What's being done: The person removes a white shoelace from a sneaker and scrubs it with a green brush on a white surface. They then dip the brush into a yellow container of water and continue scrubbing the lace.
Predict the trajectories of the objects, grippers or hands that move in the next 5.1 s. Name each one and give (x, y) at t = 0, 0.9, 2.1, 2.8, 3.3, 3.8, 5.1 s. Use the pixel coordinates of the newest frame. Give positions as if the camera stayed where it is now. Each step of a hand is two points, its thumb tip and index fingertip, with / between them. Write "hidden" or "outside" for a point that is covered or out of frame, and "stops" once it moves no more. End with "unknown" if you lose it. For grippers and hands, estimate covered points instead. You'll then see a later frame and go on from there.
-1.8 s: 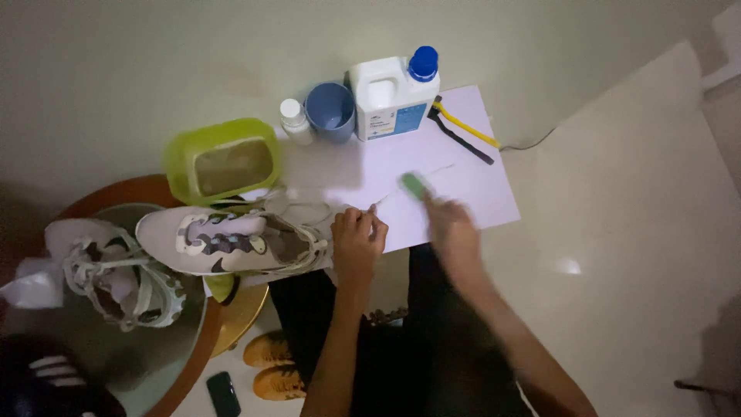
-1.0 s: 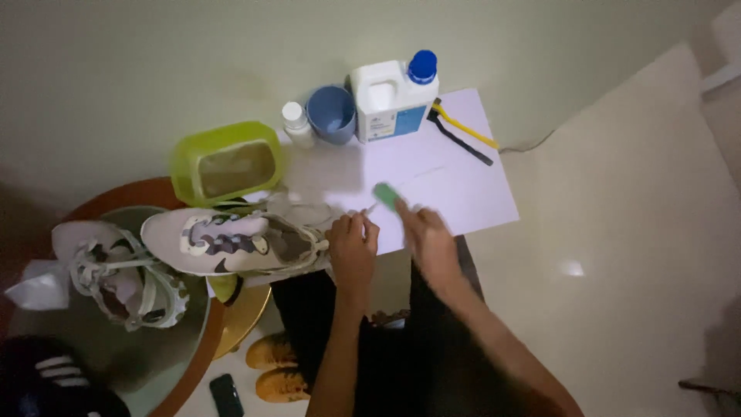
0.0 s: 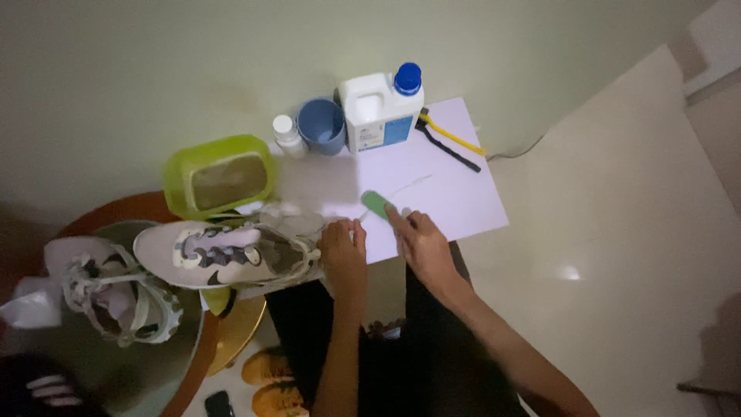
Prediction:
green scrubbing brush: (380, 206) (393, 215) hidden hidden (382, 211) (416, 190) (379, 219)
pair of thin yellow and black brushes: (449, 140) (440, 139) (313, 173) (312, 170) (318, 165) stops
white shoelace: (393, 195) (389, 196) (358, 217) (362, 218) (361, 216) (376, 204) (386, 197)
right hand: (404, 233)/(389, 212) (446, 152)/(446, 146) (325, 171)/(326, 175) (335, 177)/(333, 178) (385, 221)/(387, 192) (428, 207)/(427, 196) (401, 235)/(390, 223)

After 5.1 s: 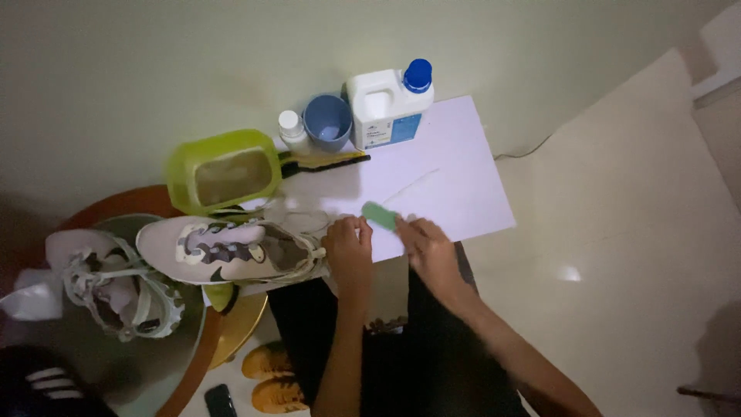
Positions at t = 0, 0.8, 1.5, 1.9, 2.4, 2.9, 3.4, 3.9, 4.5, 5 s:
green scrubbing brush: (384, 218) (453, 165) (380, 216) (442, 168) (442, 169) (424, 178) (398, 197) (381, 212) (391, 203) (382, 212)
white shoelace: (393, 196) (385, 199) (389, 198) (386, 199) (385, 200) (384, 201) (377, 205) (390, 195) (376, 209) (389, 195)
right hand: (407, 234)/(395, 223) (463, 193)/(458, 168) (415, 231)/(408, 211) (456, 198)/(450, 175) (455, 200)/(450, 181) (437, 213)/(437, 199) (424, 233)/(406, 209) (412, 241)/(391, 223) (419, 235)/(401, 211) (412, 239)/(393, 224)

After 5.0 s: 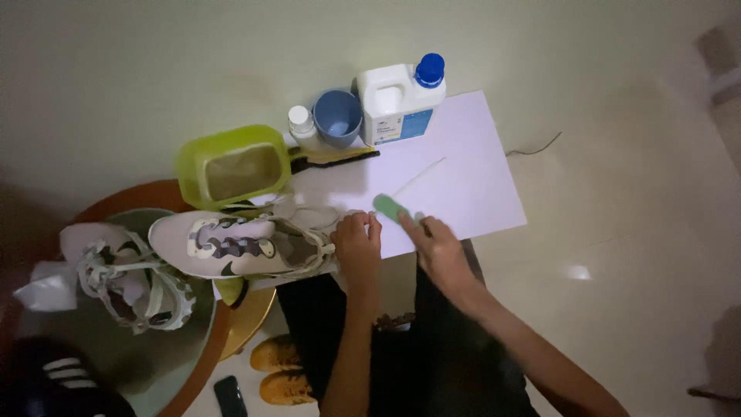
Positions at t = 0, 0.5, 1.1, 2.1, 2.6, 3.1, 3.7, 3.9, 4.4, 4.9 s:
green scrubbing brush: (391, 208) (394, 196) (393, 206) (455, 155) (456, 158) (446, 165) (465, 154) (397, 197) (453, 159) (459, 158)
white shoelace: (398, 191) (407, 184) (401, 189) (394, 194) (394, 194) (393, 197) (393, 194) (379, 208) (393, 196) (395, 195)
right hand: (421, 236)/(402, 220) (428, 244)/(415, 212) (422, 243)/(413, 232) (471, 192)/(465, 163) (470, 185)/(467, 182) (459, 192)/(460, 192) (468, 188)/(460, 171) (421, 222)/(413, 215) (457, 183)/(463, 176) (470, 192)/(465, 174)

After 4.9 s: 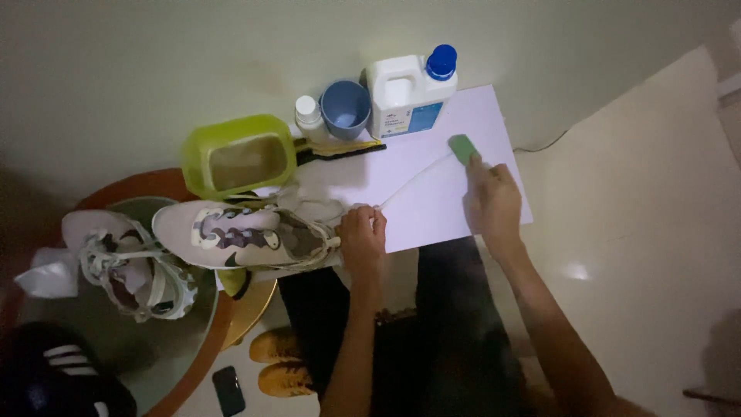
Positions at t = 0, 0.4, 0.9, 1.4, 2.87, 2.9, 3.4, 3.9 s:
green scrubbing brush: (465, 152) (413, 190) (397, 208) (395, 201) (462, 152) (453, 155) (479, 144) (440, 168)
right hand: (477, 187)/(472, 169) (439, 225)/(425, 200) (429, 234)/(408, 217) (419, 232)/(409, 218) (468, 189)/(462, 164) (468, 191)/(463, 165) (487, 180)/(486, 153) (454, 189)/(451, 172)

